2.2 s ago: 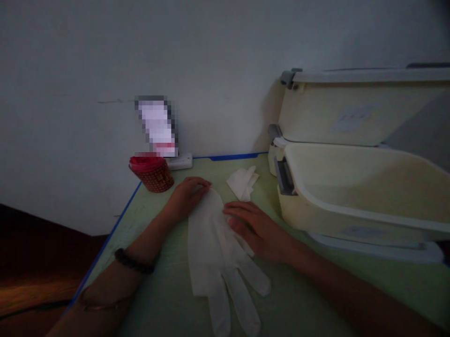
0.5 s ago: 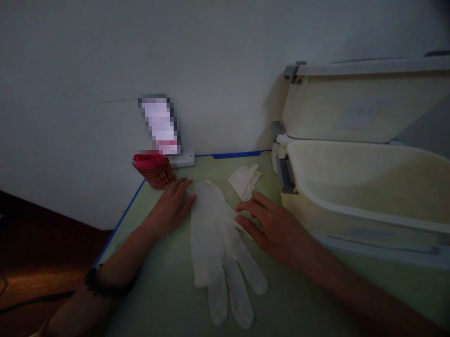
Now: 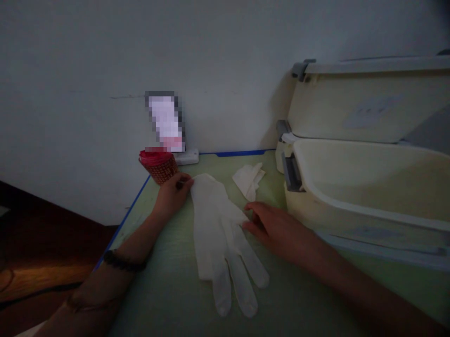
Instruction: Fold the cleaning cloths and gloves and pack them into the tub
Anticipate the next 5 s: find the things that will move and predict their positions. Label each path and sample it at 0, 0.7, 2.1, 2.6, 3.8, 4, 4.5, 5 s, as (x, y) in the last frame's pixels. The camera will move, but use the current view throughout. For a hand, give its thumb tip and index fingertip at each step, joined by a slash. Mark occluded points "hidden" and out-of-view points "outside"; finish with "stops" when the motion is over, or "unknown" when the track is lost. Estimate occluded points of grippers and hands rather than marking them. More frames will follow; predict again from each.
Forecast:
white latex glove: (218, 234) (223, 228) (216, 237) (221, 231) (221, 224) (221, 224) (219, 224) (217, 217)
left hand: (193, 181)/(192, 182) (215, 211)/(218, 205) (208, 221)/(213, 216) (202, 194)/(203, 180) (229, 212)/(233, 194) (229, 216)/(237, 195) (219, 209)/(225, 193) (220, 223)/(226, 196)
right hand: (246, 222)/(243, 213) (246, 221)/(240, 217) (236, 280)/(230, 256) (242, 215)/(242, 212) (257, 212)/(250, 207) (262, 215)/(253, 217) (244, 229)/(235, 223) (224, 272)/(225, 274)

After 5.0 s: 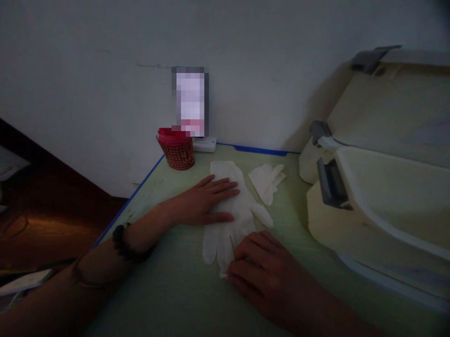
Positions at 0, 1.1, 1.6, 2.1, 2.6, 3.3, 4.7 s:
left hand: (231, 220)/(241, 192) (228, 210)/(237, 194) (227, 209)/(238, 194) (233, 224)/(243, 197) (231, 212)/(240, 189) (227, 164)/(225, 162) (244, 127)/(253, 125)
right hand: (231, 275)/(231, 277) (223, 286)/(206, 272) (215, 308)/(196, 270) (252, 246)/(248, 234) (264, 227)/(254, 213) (248, 217)/(250, 194) unknown

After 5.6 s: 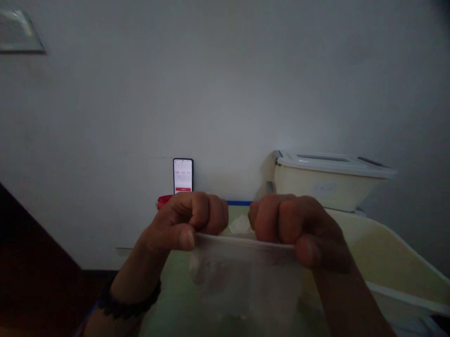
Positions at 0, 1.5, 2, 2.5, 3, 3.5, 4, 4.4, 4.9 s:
white latex glove: (246, 286) (230, 229) (228, 240) (232, 234) (232, 236) (235, 245) (247, 251) (228, 240) (181, 269)
left hand: (198, 235)/(183, 233) (217, 190)/(208, 179) (235, 204)/(232, 184) (233, 201)/(232, 190) (228, 198)/(228, 191) (230, 199)/(230, 194) (248, 239)/(253, 215) (219, 269)/(229, 245) (157, 302)/(172, 292)
right hand: (300, 261)/(299, 262) (253, 192)/(257, 181) (242, 198)/(239, 190) (236, 209)/(234, 186) (238, 207)/(235, 193) (241, 210)/(243, 199) (254, 187)/(261, 179) (249, 187)/(252, 171) (219, 217)/(207, 209)

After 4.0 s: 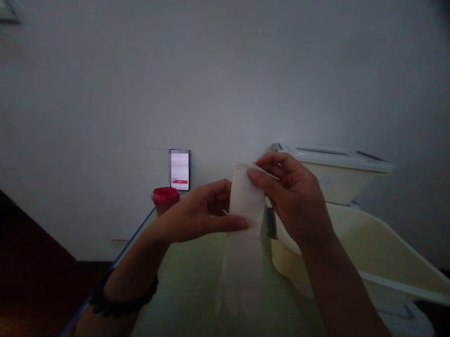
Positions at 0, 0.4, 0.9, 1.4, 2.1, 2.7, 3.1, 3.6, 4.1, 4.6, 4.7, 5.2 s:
white latex glove: (243, 239) (225, 229) (176, 258) (189, 248) (199, 242) (194, 241) (193, 243) (193, 244) (190, 245) stops
left hand: (245, 227)/(250, 204) (215, 258)/(225, 235) (152, 290)/(167, 280) (169, 272)/(158, 288) (200, 263)/(197, 251) (179, 251)/(185, 251) (168, 264)/(179, 259) (171, 259)/(184, 253) (176, 246)/(171, 250) (153, 251)/(157, 247) (150, 256)/(158, 247) (171, 245)/(166, 249)
right hand: (252, 174)/(259, 166) (247, 175)/(250, 160) (215, 208)/(204, 200) (215, 214)/(217, 207) (220, 212)/(223, 206) (227, 213)/(223, 209) (223, 212)/(223, 208) (222, 212)/(223, 208) (226, 214)/(222, 209) stops

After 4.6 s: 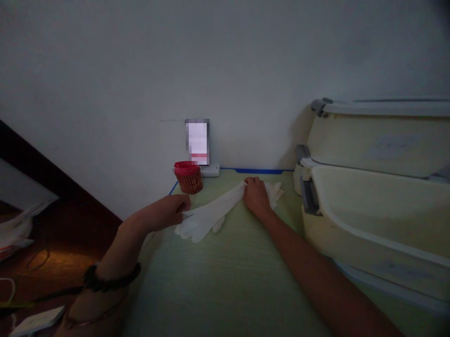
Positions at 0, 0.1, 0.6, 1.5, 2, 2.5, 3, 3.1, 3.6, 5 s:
white latex glove: (213, 213) (213, 213) (213, 214) (222, 206) (220, 207) (218, 211) (219, 207) (220, 208) (220, 209) (217, 214)
left hand: (180, 218)/(183, 215) (177, 222)/(184, 215) (196, 214)/(191, 217) (221, 221)/(219, 218) (210, 225)/(217, 222) (207, 226)/(209, 233) (212, 222)/(213, 220) (214, 224)/(214, 221) (208, 222)/(214, 221) (203, 230)/(214, 235)

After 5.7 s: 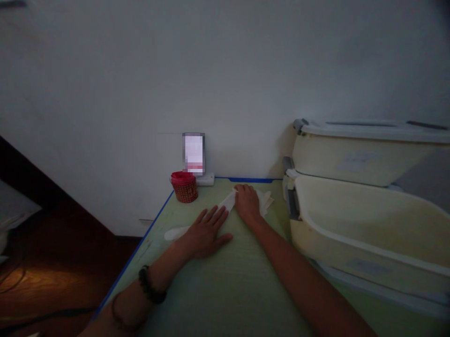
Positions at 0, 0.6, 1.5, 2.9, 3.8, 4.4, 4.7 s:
white latex glove: (210, 219) (210, 212) (233, 235) (226, 249) stops
left hand: (229, 236)/(229, 214) (219, 205)/(223, 198) (228, 275)/(244, 259) (222, 214)/(218, 209) (218, 207)/(219, 199) stops
right hand: (233, 192)/(234, 187) (228, 167)/(225, 159) (235, 166)/(231, 152) (227, 189)/(225, 186) (226, 192)/(228, 185) (231, 203)/(225, 199) (229, 204)/(224, 200)

